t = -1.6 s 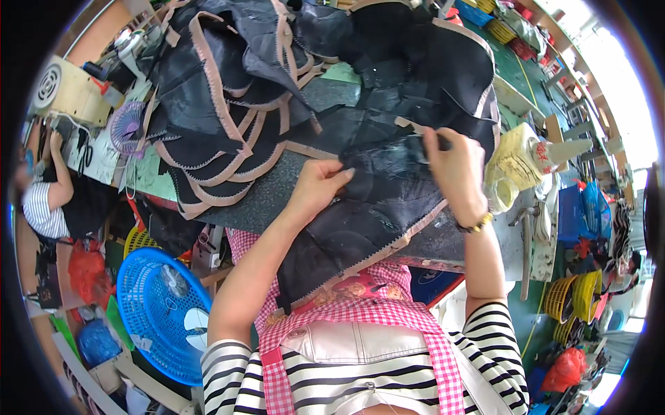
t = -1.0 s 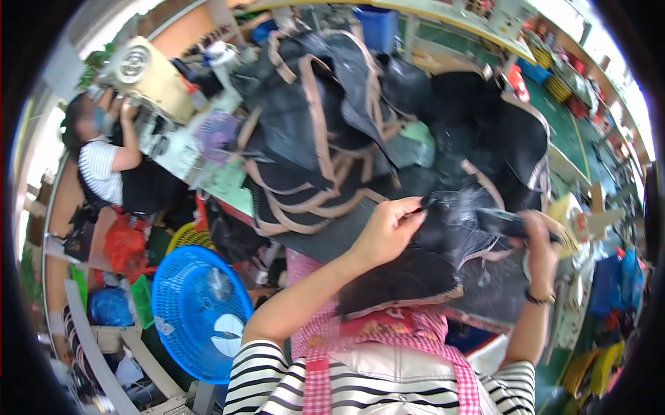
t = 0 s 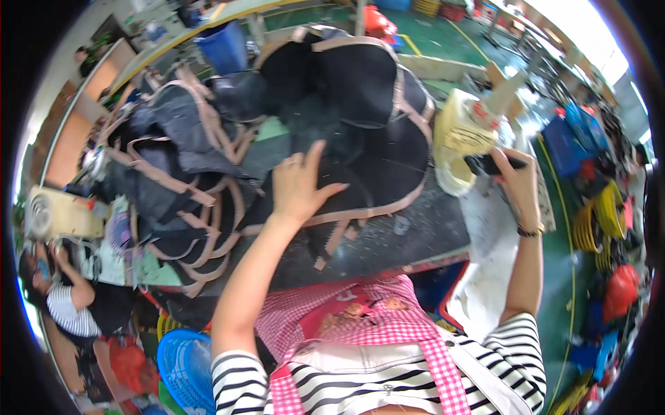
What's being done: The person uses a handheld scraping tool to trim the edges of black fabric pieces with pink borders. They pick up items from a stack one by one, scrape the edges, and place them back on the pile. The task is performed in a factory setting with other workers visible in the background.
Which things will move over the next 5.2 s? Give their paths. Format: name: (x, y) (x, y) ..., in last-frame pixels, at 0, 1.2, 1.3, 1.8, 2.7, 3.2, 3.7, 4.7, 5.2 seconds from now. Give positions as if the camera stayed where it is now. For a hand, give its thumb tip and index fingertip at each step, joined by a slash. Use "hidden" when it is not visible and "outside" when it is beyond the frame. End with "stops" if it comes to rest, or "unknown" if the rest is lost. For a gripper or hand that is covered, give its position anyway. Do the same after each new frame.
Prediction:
black-handled glue brush: (490, 164) (333, 178) (348, 174) (401, 151) (430, 186) (398, 156) (352, 228) (265, 201) (309, 227)
black fabric piece with pink border: (369, 182) (364, 227) (365, 227) (344, 215) (340, 206) (330, 209) (331, 215) (325, 223) (323, 223)
left hand: (338, 185)/(316, 142) (337, 212)/(334, 198) (331, 212)/(329, 198) (382, 246)/(380, 215) (352, 243)/(360, 224) (348, 251)/(346, 233) (329, 261)/(329, 249) (276, 288)/(266, 280) (264, 289)/(258, 282)
right hand: (492, 150)/(491, 161) (325, 177)/(324, 174) (349, 166)/(347, 163) (391, 160)/(388, 154) (434, 170)/(435, 180) (394, 163)/(399, 168) (355, 232)/(359, 228) (254, 208)/(271, 208) (312, 234)/(311, 230)

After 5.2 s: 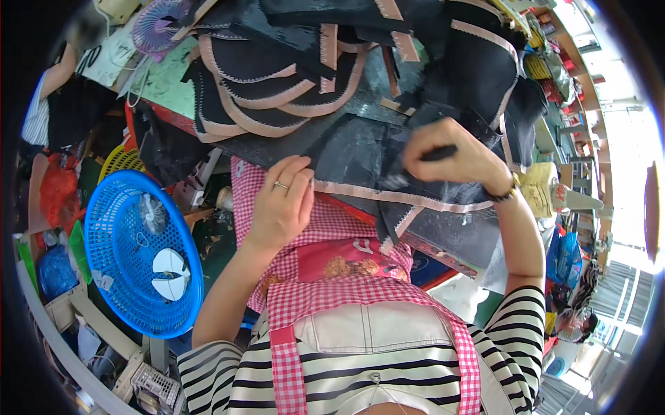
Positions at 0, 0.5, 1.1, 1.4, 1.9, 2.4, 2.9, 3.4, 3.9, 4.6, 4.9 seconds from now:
black-handled glue brush: (421, 161) (516, 204) (496, 200) (443, 153) (492, 189) (501, 188) (521, 200) (531, 219) (522, 221) (523, 241) (488, 165)
black fabric piece with pink border: (400, 161) (404, 162) (402, 166) (391, 166) (421, 170) (418, 184) (443, 198) outside outside stops
black fabric piece with pink border: (478, 73) (478, 73) (478, 73) (478, 73) (478, 73) (478, 73) (478, 73) (478, 73) (435, 99) (429, 154) (425, 177)
left hand: (307, 186)/(310, 174) (292, 185)/(293, 176) (293, 170)/(292, 160) (332, 145)/(324, 116) (376, 132)/(384, 106) (448, 137)/(442, 133) (475, 151)/(471, 140) unknown
right hand: (420, 170)/(418, 165) (513, 195)/(508, 200) (500, 186)/(492, 193) (441, 137)/(433, 145) (492, 173)/(481, 183) (507, 180)/(498, 179) (533, 204)/(533, 197) (547, 221)/(536, 218) (530, 217)/(526, 220) (537, 229)/(527, 233) (494, 161)/(492, 165)

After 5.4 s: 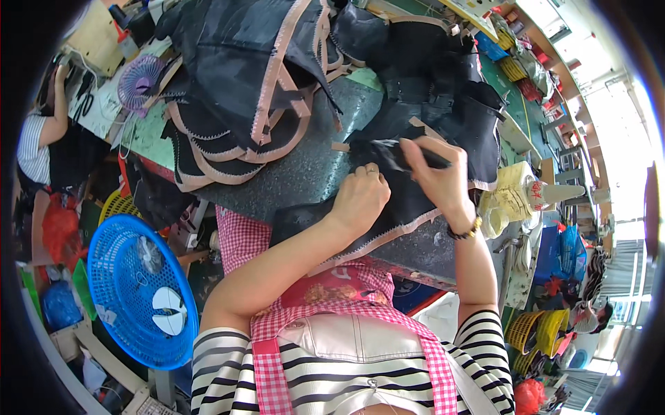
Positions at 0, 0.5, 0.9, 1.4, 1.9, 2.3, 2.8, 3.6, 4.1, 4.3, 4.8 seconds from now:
black-handled glue brush: (403, 155) (443, 161) (448, 145) (519, 226) (499, 245) (426, 269) (438, 201) (507, 250) (464, 202) (408, 199) (377, 209)
black fabric piece with pink border: (384, 207) (383, 203) (383, 198) (389, 203) (376, 200) (376, 200) (366, 203) (380, 193) (367, 198) (356, 195) (340, 196)
left hand: (371, 188)/(372, 181) (379, 206)/(375, 185) (390, 232)/(396, 196) (389, 249)/(405, 208) (388, 249)/(406, 217) (381, 222)/(400, 208) (358, 218)/(373, 182) (349, 225)/(372, 194) (325, 227)/(340, 210) (300, 227)/(306, 209) (283, 231)/(281, 217)
right hand: (402, 145)/(407, 149) (442, 145)/(442, 154) (437, 147)/(441, 144) (510, 220)/(507, 219) (505, 232)/(497, 236) (427, 252)/(430, 258) (439, 202)/(440, 205) (511, 231)/(506, 245) (444, 208)/(444, 207) (405, 206)/(404, 202) (361, 211)/(367, 206)

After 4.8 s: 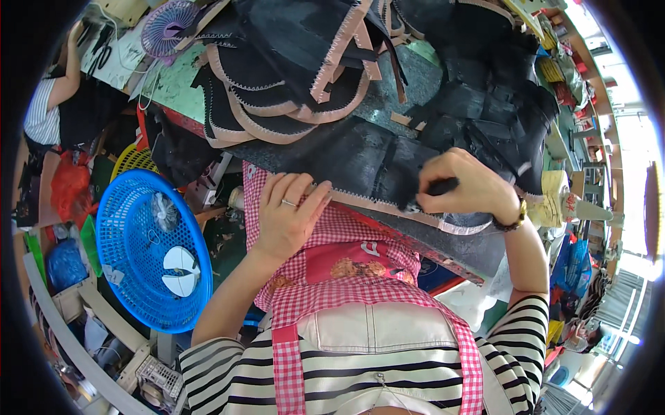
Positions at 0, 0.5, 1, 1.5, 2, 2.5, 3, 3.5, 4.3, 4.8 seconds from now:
black-handled glue brush: (432, 191) (395, 128) (477, 219) (540, 239) (526, 193) (549, 227) (537, 235) (544, 237) (523, 173) (466, 151)
black fabric piece with pink border: (384, 168) (397, 170) (409, 173) (430, 183) (436, 195) outside outside stops
black fabric piece with pink border: (509, 124) (509, 124) (509, 124) (509, 124) (509, 124) (509, 124) (488, 153) (439, 182) (417, 177) (418, 178)
left hand: (323, 199)/(324, 184) (319, 203)/(318, 191) (316, 182)/(330, 149) (437, 167)/(426, 152) (448, 181)/(447, 162) unknown
right hand: (417, 191)/(422, 186) (371, 127)/(384, 125) (480, 204)/(474, 210) (547, 229)/(537, 232) (548, 194)/(542, 193) (563, 233)/(553, 232) (542, 229)/(539, 231) (559, 230)/(546, 231) (531, 162)/(523, 159) (464, 135)/(462, 144)

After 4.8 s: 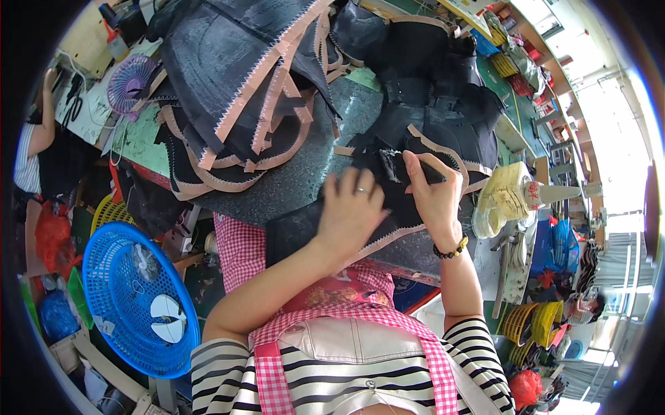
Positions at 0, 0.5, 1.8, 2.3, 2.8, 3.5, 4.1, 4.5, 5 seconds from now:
black-handled glue brush: (410, 169) (388, 164) (490, 214) (438, 226) (405, 206) (500, 224) (452, 184) (393, 225) (469, 207)
black fabric piece with pink border: (374, 202) (369, 209) (353, 194) (353, 202) (346, 209) (371, 185) (365, 184) stops
left hand: (381, 214)/(378, 181) (362, 199)/(349, 194) (379, 235)/(398, 212) (366, 234)/(377, 218) (330, 239)/(339, 215) (350, 206)/(358, 172) (335, 223)/(333, 182) (339, 221)/(338, 182) (292, 221)/(286, 187)
right hand: (404, 154)/(406, 163) (380, 157)/(384, 156) (498, 201)/(492, 202) (431, 214)/(435, 215) (405, 210)/(406, 206) (505, 219)/(506, 219) (438, 183)/(433, 184) (395, 218)/(397, 211) (474, 206)/(468, 207)

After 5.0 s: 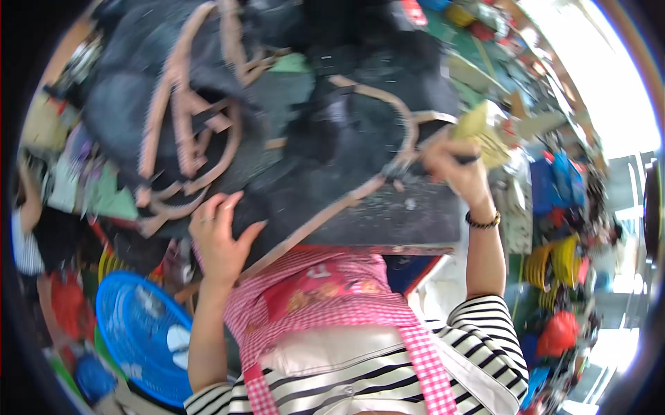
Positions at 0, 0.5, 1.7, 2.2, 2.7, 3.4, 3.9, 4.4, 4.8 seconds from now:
black-handled glue brush: (431, 161) (488, 179) (360, 154) (438, 180) (477, 206) (492, 176) (494, 185) (383, 144) (384, 142)
black fabric piece with pink border: (317, 171) (323, 159) (312, 178) (311, 157) outside (83, 62) stops
black fabric piece with pink border: (410, 73) (410, 73) (410, 73) (410, 73) (410, 73) (413, 85) (369, 186) (346, 202) (348, 200)
left hand: (251, 227)/(233, 196) (248, 217)/(226, 186) (238, 219)/(233, 220) (256, 151)/(268, 120) unknown
right hand: (435, 158)/(430, 161) (489, 170)/(489, 178) (348, 172)/(341, 163) (450, 170)/(437, 175) (488, 193)/(478, 199) (494, 163)/(494, 165) (498, 177)/(494, 178) (383, 136)/(387, 131) (384, 136)/(386, 128)

